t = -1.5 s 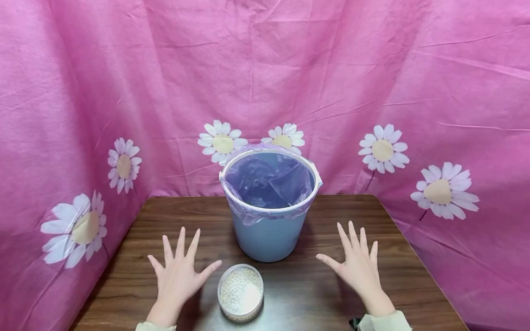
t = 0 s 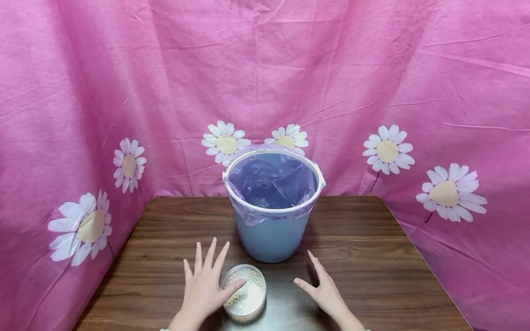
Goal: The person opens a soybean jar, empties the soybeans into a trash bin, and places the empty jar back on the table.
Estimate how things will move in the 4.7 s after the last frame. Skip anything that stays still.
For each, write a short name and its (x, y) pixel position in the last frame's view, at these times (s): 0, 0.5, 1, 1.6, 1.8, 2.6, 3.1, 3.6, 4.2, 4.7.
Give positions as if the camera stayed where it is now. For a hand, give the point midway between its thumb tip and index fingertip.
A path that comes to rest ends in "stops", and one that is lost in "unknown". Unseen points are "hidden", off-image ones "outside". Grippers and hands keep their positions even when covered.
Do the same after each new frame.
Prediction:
clear plastic jar: (244, 298) (244, 298) (244, 298) (244, 298) (244, 298) (244, 298) (251, 296) (256, 296) (260, 292) (263, 296)
clear round plastic lid: (243, 291) (243, 291) (243, 291) (243, 291) (243, 291) (248, 288) (248, 289) (255, 289) (257, 284) (260, 290)
yellow soybeans: (244, 295) (244, 295) (244, 295) (244, 295) (244, 295) (244, 295) (252, 291) (258, 293) (261, 287) (264, 294)
left hand: (241, 265) (251, 272) (258, 280) (263, 286) (263, 287) (263, 291) (262, 295) (272, 297) (272, 286) (278, 296)
right hand: (308, 267) (295, 279) (283, 290) (270, 297) (266, 299) (260, 300) (258, 299) (264, 300) (263, 296) (270, 297)

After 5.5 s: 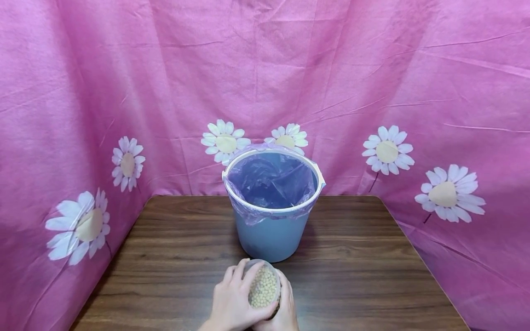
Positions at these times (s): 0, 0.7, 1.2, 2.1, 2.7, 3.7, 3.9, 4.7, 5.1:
clear plastic jar: (263, 293) (266, 292) (269, 288) (274, 281) (287, 269) (322, 236) (327, 225) (341, 178) (339, 171)
clear round plastic lid: (259, 285) (258, 279) (255, 271) (238, 273) (237, 281) (240, 296) (242, 298) (252, 304) (249, 302)
yellow soybeans: (263, 290) (265, 287) (270, 283) (274, 278) (287, 267) (322, 232) (328, 222) (342, 176) (339, 170)
left hand: (275, 286) (276, 277) (267, 266) (238, 258) (235, 264) (231, 284) (232, 285) (238, 294) (235, 292)
right hand: (266, 295) (267, 292) (273, 289) (282, 285) (296, 275) (334, 241) (340, 229) (354, 176) (350, 168)

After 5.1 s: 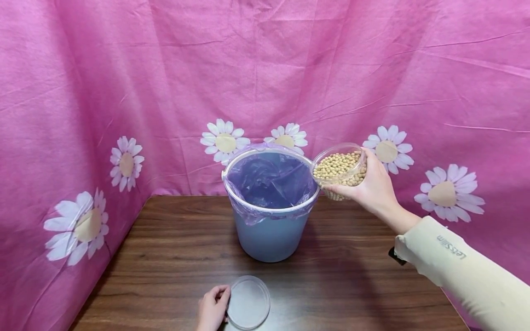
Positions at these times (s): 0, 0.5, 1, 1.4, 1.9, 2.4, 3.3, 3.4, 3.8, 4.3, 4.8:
clear plastic jar: (339, 171) (334, 166) (332, 166) (330, 166) (328, 164) (326, 163) (323, 162) stops
yellow soybeans: (339, 170) (333, 166) (330, 166) (328, 166) (326, 165) (324, 165) (318, 167) (317, 167) stops
left hand: (234, 292) (233, 291) (232, 257) (224, 212) (227, 177) (237, 173) stops
right hand: (350, 168) (342, 164) (338, 163) (335, 163) (334, 163) (333, 163) (331, 164) (331, 163) (330, 165) stops

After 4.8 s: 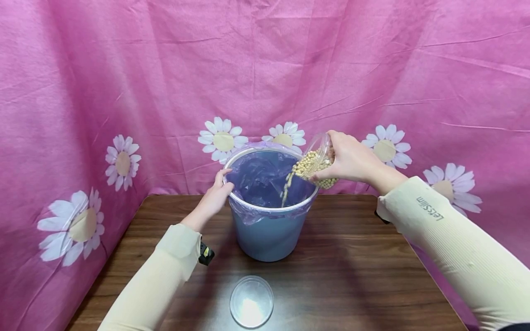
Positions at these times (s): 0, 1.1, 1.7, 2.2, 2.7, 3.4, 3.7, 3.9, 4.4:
yellow soybeans: (312, 166) (309, 167) (309, 168) (308, 169) (307, 169) (301, 172) (304, 172) (305, 172) (307, 167)

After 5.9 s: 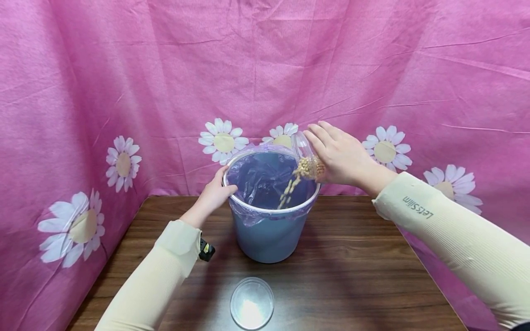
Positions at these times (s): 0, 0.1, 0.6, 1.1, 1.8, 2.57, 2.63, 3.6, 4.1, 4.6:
clear plastic jar: (311, 156) (311, 156) (306, 155) (304, 154) (296, 159) (297, 158) (298, 155) (303, 150) (297, 156) (306, 152)
yellow soybeans: (307, 170) (308, 169) (298, 176) (291, 189) hidden hidden hidden hidden hidden hidden
right hand: (318, 156) (317, 157) (312, 159) (309, 158) (302, 158) (308, 158) (308, 156) (309, 153) (309, 155) (318, 156)

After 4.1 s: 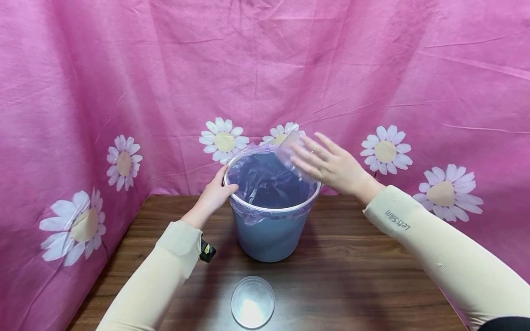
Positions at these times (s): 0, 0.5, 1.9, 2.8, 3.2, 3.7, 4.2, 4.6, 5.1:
clear plastic jar: (299, 155) (307, 151) (340, 173) (345, 204) (347, 222) (344, 239) (344, 255) (338, 267) (333, 275)
right hand: (310, 154) (319, 156) (354, 180) (357, 215) (361, 231) (358, 248) (357, 265) (352, 276) (344, 284)

